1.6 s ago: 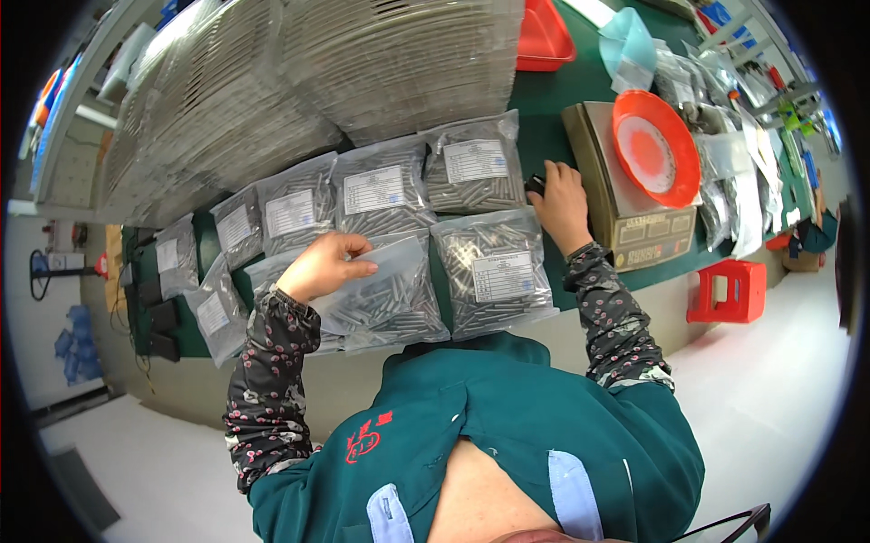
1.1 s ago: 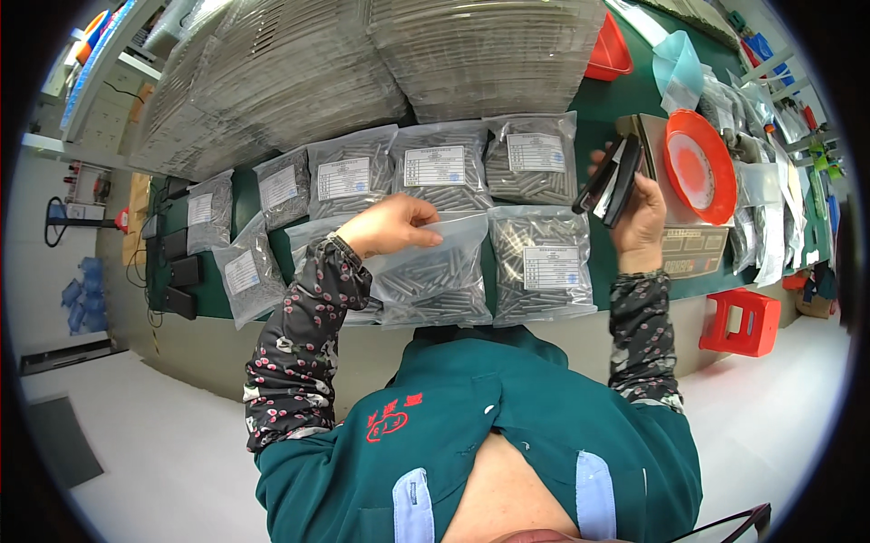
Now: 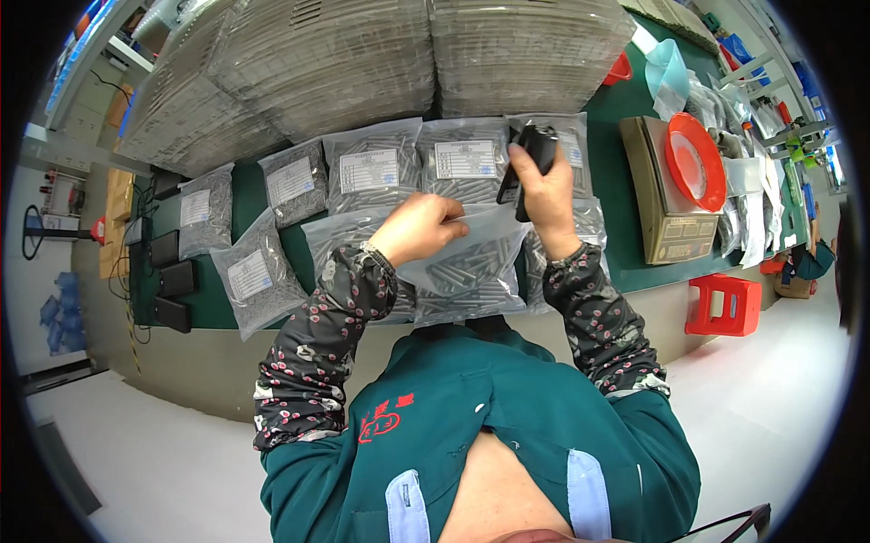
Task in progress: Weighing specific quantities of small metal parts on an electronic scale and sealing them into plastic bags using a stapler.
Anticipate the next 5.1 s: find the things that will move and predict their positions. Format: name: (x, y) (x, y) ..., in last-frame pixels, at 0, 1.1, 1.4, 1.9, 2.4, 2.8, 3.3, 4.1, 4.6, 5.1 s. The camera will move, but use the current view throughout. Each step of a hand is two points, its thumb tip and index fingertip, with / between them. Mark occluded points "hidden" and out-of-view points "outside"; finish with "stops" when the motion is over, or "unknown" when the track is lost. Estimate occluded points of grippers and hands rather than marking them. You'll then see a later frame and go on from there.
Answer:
black stapler: (527, 163) (689, 386) (713, 387) (769, 340) (782, 289) (771, 239) (660, 260) (769, 285) (779, 263) (810, 236)
left hand: (465, 234)/(453, 228) (676, 388)/(700, 393) (716, 384)/(729, 374) (781, 294)/(781, 314) (791, 257)/(791, 266) (777, 210)/(778, 214) (737, 282)/(733, 240) (768, 275)/(768, 271) (786, 245)/(784, 245) (813, 228)/(810, 220)
right hand: (515, 148)/(525, 150) (703, 360)/(693, 361) (718, 372)/(708, 374) (772, 349)/(765, 340) (785, 311)/(777, 306) (812, 242)/(809, 237) (820, 142)/(819, 138) unknown

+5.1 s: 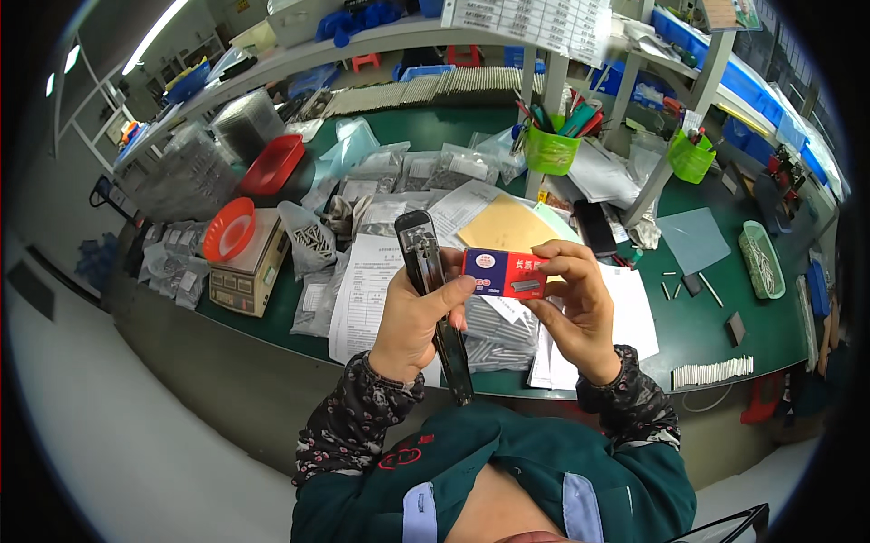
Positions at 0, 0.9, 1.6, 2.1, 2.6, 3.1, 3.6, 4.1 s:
black stapler: (436, 301) (436, 312) (427, 318) (437, 323) (451, 319) (451, 315) (464, 310) (491, 305)
red and blue staple box: (506, 273) (519, 306) (526, 300) (519, 332) (495, 303) (529, 319) (539, 292) (546, 301)
strip of staples: hidden hidden hidden hidden hidden (577, 279) (556, 338) (546, 339)
left hand: (467, 280)/(461, 260) (485, 335)/(472, 286) (470, 322)/(455, 272) (461, 322)/(463, 276) (486, 330)/(483, 284) (477, 313)/(476, 273) (480, 290)/(475, 251) (526, 328)/(529, 267)
right hand: (529, 306)/(541, 267) (549, 328)/(555, 282) (566, 327)/(577, 288) (559, 315)/(555, 292) (524, 318)/(529, 308) (579, 286)/(580, 286) (558, 350)/(562, 343) (552, 348)/(558, 341)

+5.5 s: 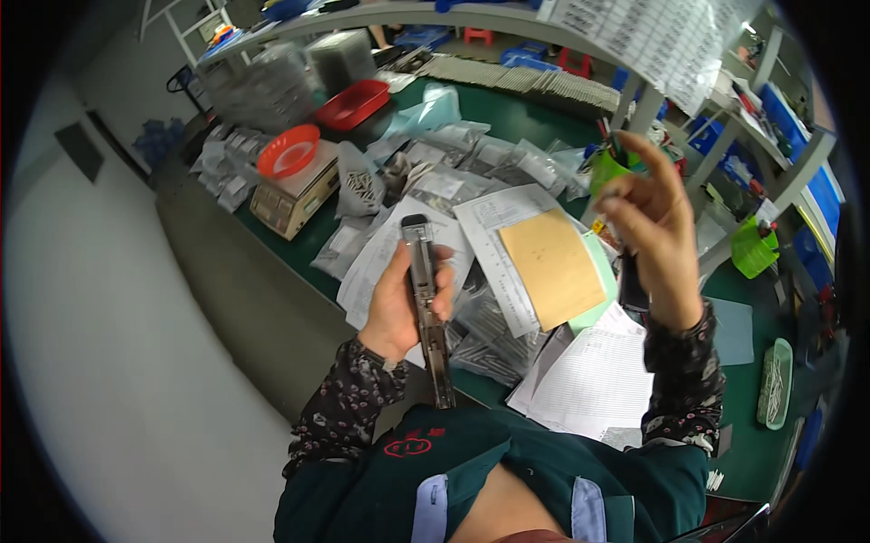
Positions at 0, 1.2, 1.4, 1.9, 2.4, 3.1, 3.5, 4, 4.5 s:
black stapler: (428, 310) (147, 397) (145, 382) (184, 295) (169, 274) (191, 196) (238, 171) (225, 151) (225, 151)
strip of staples: (594, 210) (186, 357) (175, 345) hidden hidden hidden hidden hidden hidden
left hand: (395, 246)/(444, 257) (184, 342)/(206, 350) (179, 337)/(199, 342) (212, 304)/(225, 301) (195, 295)/(205, 291) (201, 215)/(212, 218) (199, 179)/(202, 175) (221, 159)/(226, 161) (213, 158)/(216, 155)
right hand: (609, 205)/(614, 158) (190, 348)/(177, 344) (181, 338)/(170, 328) (221, 330)/(200, 286) (190, 289)/(171, 272) (212, 202)/(225, 194) (257, 192)/(258, 174) (235, 160)/(252, 150) (232, 157)/(235, 152)

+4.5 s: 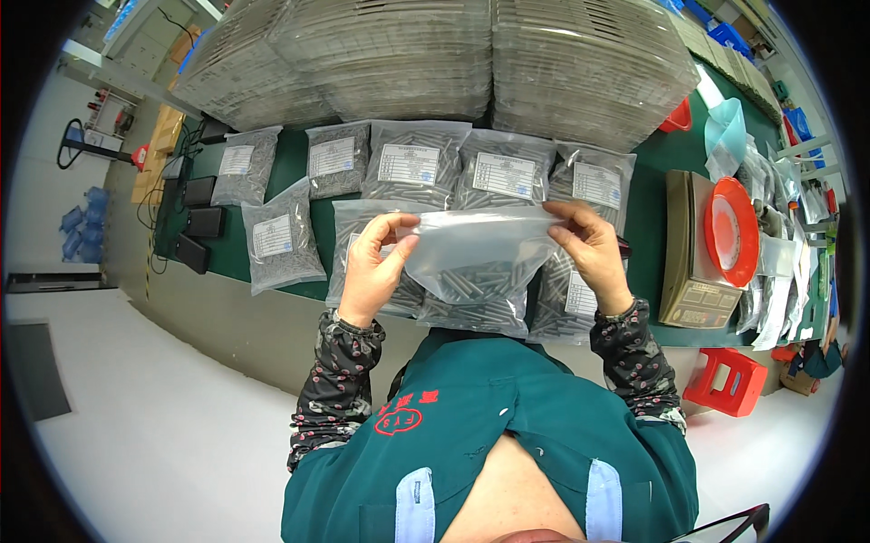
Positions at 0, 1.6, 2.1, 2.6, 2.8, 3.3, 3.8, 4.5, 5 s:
black stapler: (621, 247) (621, 247) (621, 247) (621, 247) (621, 247) (638, 254) (635, 203) (552, 187) (525, 186)
clear bag of metal pins: (478, 255) (478, 265) (476, 266) (487, 266) (482, 268) (484, 263) (488, 273) stops
left hand: (414, 240)/(414, 225) (419, 262)/(419, 242) (421, 252)/(418, 247) (496, 247)/(485, 243) (490, 246)/(475, 242) (496, 243)/(486, 241) (502, 244)/(492, 238) (510, 247)/(502, 236) (474, 247)/(467, 240)
right hand: (553, 229)/(548, 210) (554, 247)/(544, 227) (551, 238)/(546, 234) (585, 238)/(593, 218) (609, 263)/(633, 238) (625, 256)/(640, 236) (607, 184)/(612, 173) (532, 179)/(549, 186) (511, 176)/(535, 186)

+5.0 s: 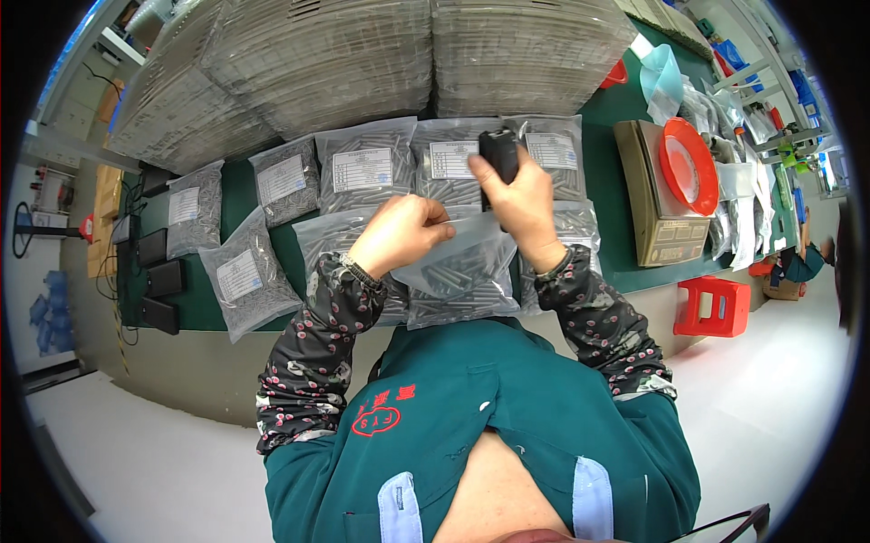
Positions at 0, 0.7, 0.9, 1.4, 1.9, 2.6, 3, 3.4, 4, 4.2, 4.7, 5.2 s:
black stapler: (498, 163) (458, 171) (427, 178) (389, 193) (424, 175) (567, 207) stops
clear bag of metal pins: (459, 261) (455, 259) (453, 264) (451, 267) (453, 263) (448, 260) (436, 213) (433, 214) (358, 154) (351, 160) (339, 161) (371, 155)
left hand: (449, 237)/(439, 232) (415, 245)/(401, 243) (418, 249)/(404, 246) (392, 255)/(384, 250) (381, 278)/(365, 254) (447, 306)/(420, 254) (422, 230)/(400, 222) (416, 242)/(394, 221) (381, 202)/(364, 160) (363, 200)/(346, 161) (374, 190)/(353, 173) (677, 132)/(689, 116)
right hand: (473, 158)/(496, 164) (433, 171)/(459, 169) (403, 181)/(430, 180) (369, 197)/(399, 194) (414, 154)/(421, 160) (497, 288)/(487, 222) (461, 226)/(459, 209) (459, 235)/(462, 210) (478, 240)/(474, 222) (532, 258)/(530, 239) (693, 263)/(693, 252) (734, 210)/(741, 200)

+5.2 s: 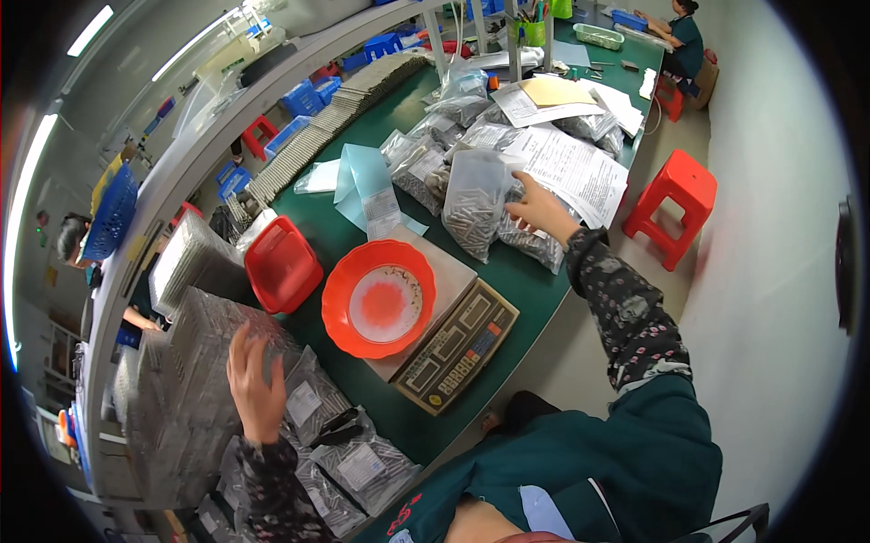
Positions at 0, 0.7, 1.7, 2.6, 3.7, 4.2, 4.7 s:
open clear bag of metal pins: (476, 204) (482, 198) (366, 164) (516, 177) (448, 175) (346, 221) (357, 261)
round orange-red plastic bowl: (379, 299) (379, 299) (379, 299) (330, 342) (393, 310) stops
left hand: (277, 362)/(266, 341) (478, 172)/(474, 163) (275, 156)/(274, 174) (389, 344)/(357, 335) (368, 355)/(351, 360) (342, 305)/(278, 264) (349, 314)/(333, 321)
right hand: (510, 211)/(516, 178) (484, 215)/(497, 215) (369, 87)/(383, 102) (599, 102)/(580, 101) (511, 64)/(511, 92) (359, 106)/(360, 116) (385, 216)/(405, 221)

